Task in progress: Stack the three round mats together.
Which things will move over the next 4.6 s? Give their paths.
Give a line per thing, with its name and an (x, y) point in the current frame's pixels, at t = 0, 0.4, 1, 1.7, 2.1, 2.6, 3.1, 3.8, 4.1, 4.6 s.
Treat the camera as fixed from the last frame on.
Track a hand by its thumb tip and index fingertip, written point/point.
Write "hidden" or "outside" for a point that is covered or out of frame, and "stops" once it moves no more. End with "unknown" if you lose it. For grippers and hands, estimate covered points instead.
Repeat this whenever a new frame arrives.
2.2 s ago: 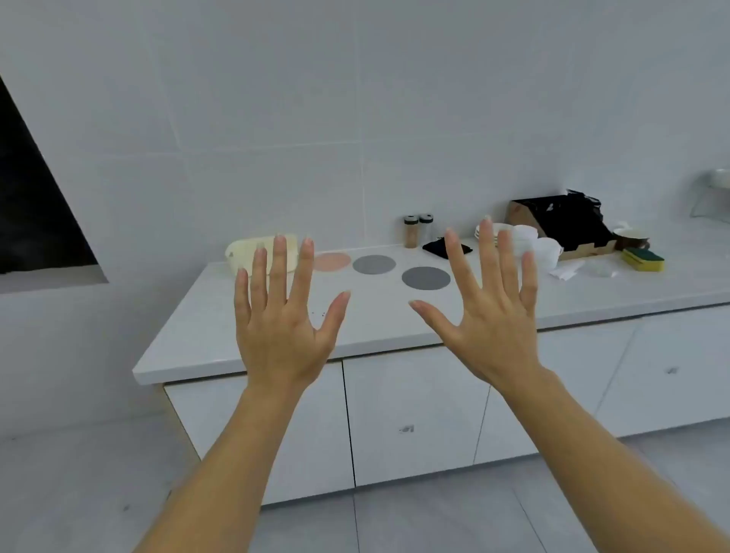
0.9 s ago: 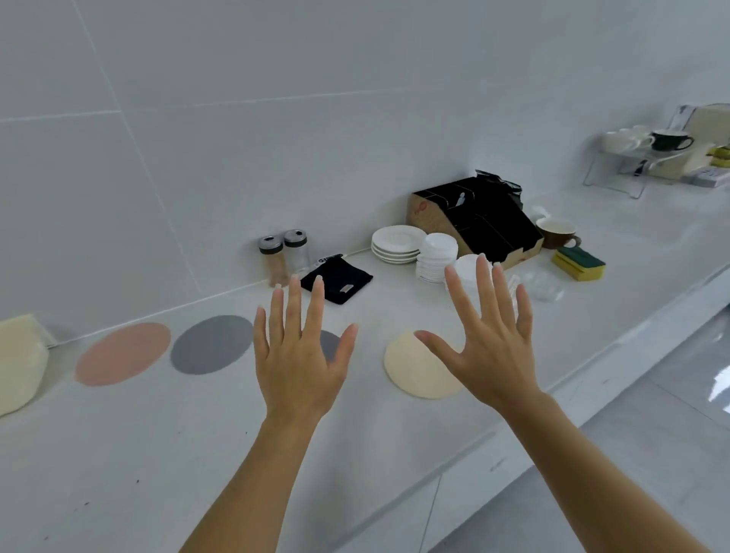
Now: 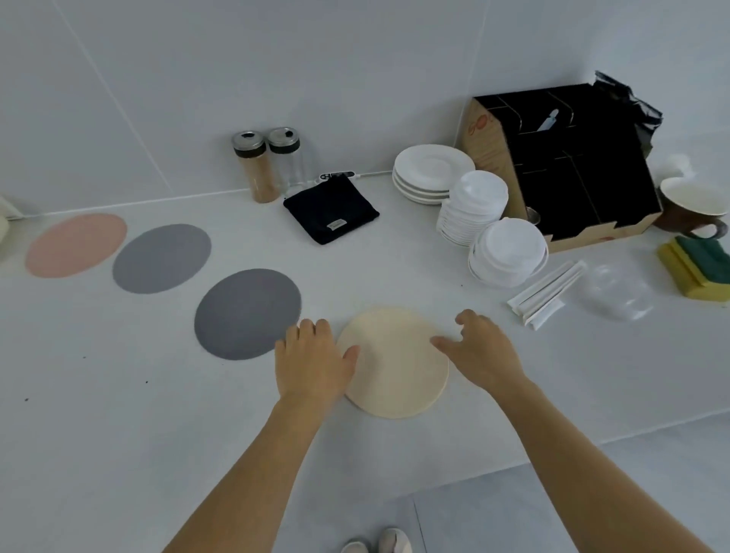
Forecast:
beige round mat: (394, 361) (394, 363) (276, 301) (252, 315) (250, 313) (164, 227) (127, 221) (172, 264) (163, 258) (50, 206)
left hand: (356, 346)/(323, 337) (354, 362)/(345, 364) (229, 297)/(224, 307) (220, 323)/(191, 310) (212, 308)/(202, 304) (119, 218)/(102, 212) (87, 211)/(76, 208) (142, 270)/(119, 261) (126, 257)/(129, 254) (6, 201)/(1, 197)
right hand: (432, 335)/(455, 324) (428, 348)/(450, 341) (325, 287)/(329, 269) (283, 301)/(304, 293) (286, 285)/(292, 290) (208, 197)/(215, 201) (170, 196)/(176, 202) (192, 251)/(225, 240) (196, 235)/(202, 235) (93, 179)/(98, 179)

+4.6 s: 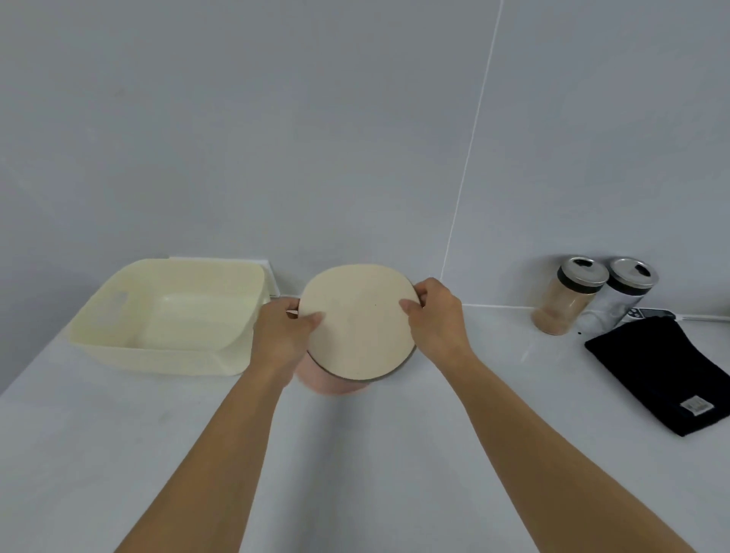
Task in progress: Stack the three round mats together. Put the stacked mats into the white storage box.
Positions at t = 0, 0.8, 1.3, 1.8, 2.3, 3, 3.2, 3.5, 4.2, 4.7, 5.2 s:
beige round mat: (358, 322) (342, 346) (338, 323) (334, 317) (335, 314) (185, 236) (100, 210) (60, 210) (168, 314) (191, 324) (197, 319)
left hand: (322, 312)/(318, 307) (320, 354)/(286, 334) (315, 327)/(306, 309) (317, 328)/(300, 308) (315, 322)/(301, 305) (149, 222)/(122, 207) (67, 194)/(12, 146) (42, 190)/(3, 159) (142, 298)/(135, 288) (162, 319)/(155, 310) (93, 265)/(88, 269)
right hand: (406, 295)/(408, 295) (369, 336)/(397, 330) (369, 317)/(377, 312) (356, 330)/(367, 314) (355, 326)/(369, 309) (249, 218)/(257, 199) (171, 187)/(197, 146) (127, 194)/(140, 158) (204, 302)/(229, 290) (220, 319)/(246, 307) (245, 276)/(246, 282)

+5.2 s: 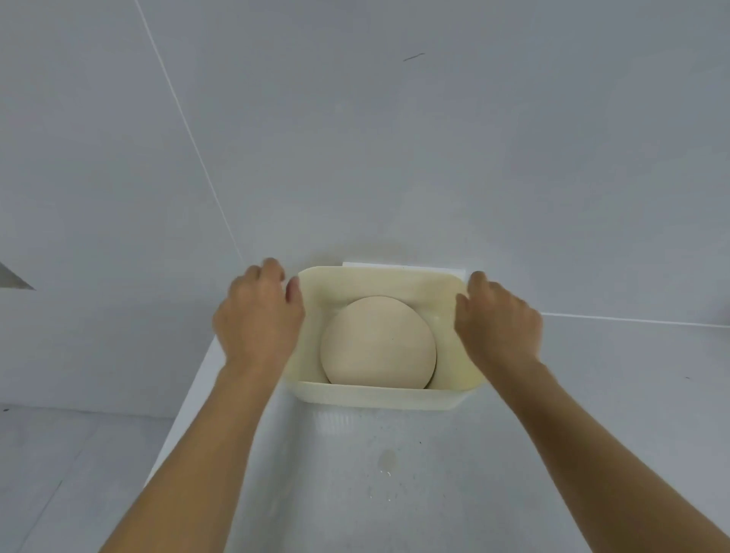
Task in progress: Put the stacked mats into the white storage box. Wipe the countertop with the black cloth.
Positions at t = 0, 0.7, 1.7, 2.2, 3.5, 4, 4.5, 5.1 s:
left hand: (291, 274)/(277, 278) (287, 316)/(281, 338) (670, 405)/(627, 316) outside outside outside outside outside
right hand: (468, 291)/(477, 298) (492, 324)/(507, 339) outside outside outside outside outside outside

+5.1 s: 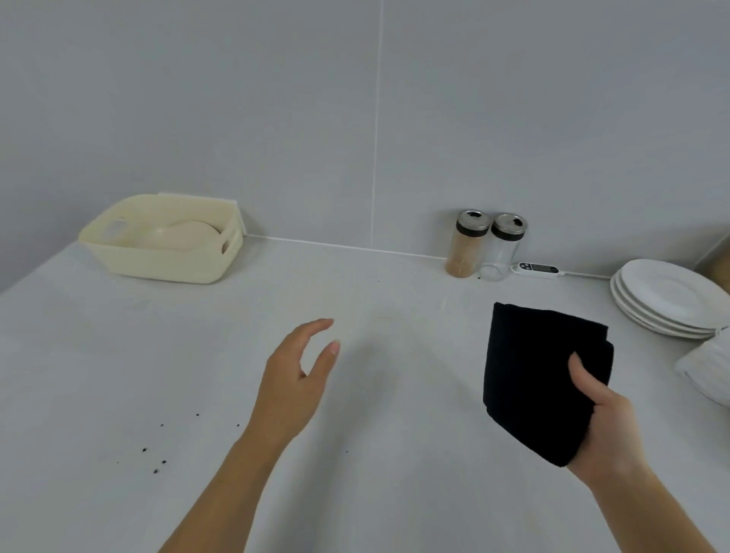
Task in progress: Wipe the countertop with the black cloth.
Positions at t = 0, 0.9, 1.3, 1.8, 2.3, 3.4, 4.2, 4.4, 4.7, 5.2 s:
black cloth: (545, 379) (498, 488) (430, 472) (310, 453) (144, 443) (194, 327) (202, 309) (203, 321) (149, 309) (50, 379)
left hand: (336, 340)/(337, 318) (89, 420)/(101, 388) (89, 435)/(87, 402) (12, 488)/(9, 441) (38, 477)/(50, 455) (65, 419)/(74, 393) (65, 418)/(78, 401) (68, 415)/(78, 404) (67, 418)/(80, 408) (64, 430)/(76, 419)
right hand: (561, 355)/(534, 351) (480, 466)/(466, 447) (384, 457)/(389, 432) (255, 439)/(290, 410) (99, 451)/(129, 407) (160, 346)/(160, 327) (172, 293)/(180, 305) (159, 315)/(174, 294) (108, 308)/(107, 280) (34, 382)/(24, 367)

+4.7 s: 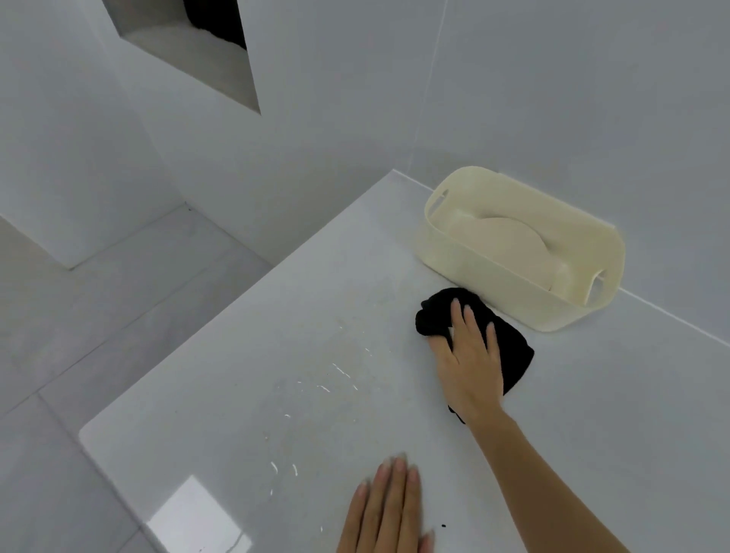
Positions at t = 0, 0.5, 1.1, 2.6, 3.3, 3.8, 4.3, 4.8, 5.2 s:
black cloth: (474, 345) (385, 417) (419, 320) (300, 522) (276, 515) (419, 525) outside outside outside
left hand: (422, 507)/(404, 465) (418, 524)/(400, 481) (183, 386)/(150, 351) (188, 388)/(164, 350) (214, 410)/(207, 357) (324, 465)/(318, 393) (333, 469)/(322, 407) (269, 482)/(262, 434) (306, 476)/(305, 431)
right hand: (434, 328)/(448, 294) (379, 423)/(360, 387) (394, 309)/(394, 291) (289, 541)/(295, 514) (183, 521)/(230, 443) (338, 534)/(363, 470) outside outside/(654, 511) outside

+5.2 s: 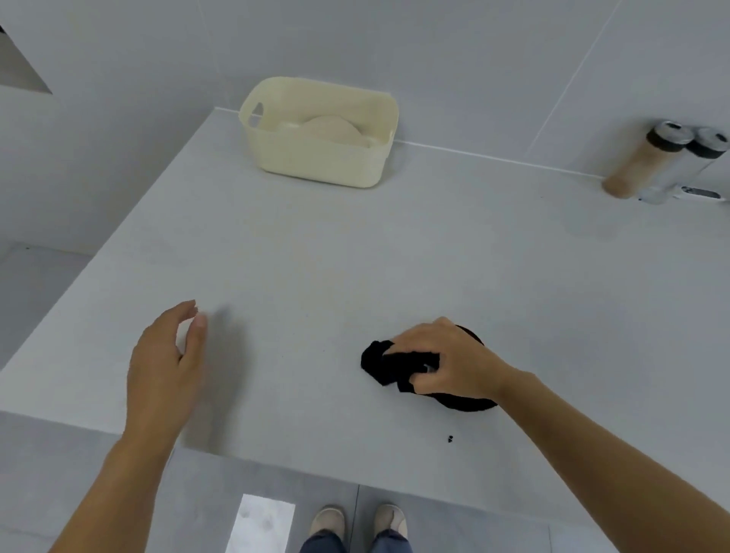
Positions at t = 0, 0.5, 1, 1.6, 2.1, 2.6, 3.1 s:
black cloth: (427, 369) (346, 357) (223, 410) (387, 424) (536, 437) (637, 453) (635, 433)
left hand: (201, 315)/(195, 300) (200, 333)/(180, 295) (177, 342)/(172, 300) (197, 333)/(182, 305) (410, 362)/(381, 318) (500, 403)/(469, 359) (502, 401)/(474, 353)
right hand: (410, 375)/(391, 365) (331, 310)/(343, 325) (190, 424)/(179, 362) (374, 399)/(365, 369) (528, 409)/(514, 378) (616, 440)/(611, 396) (628, 439)/(608, 404)

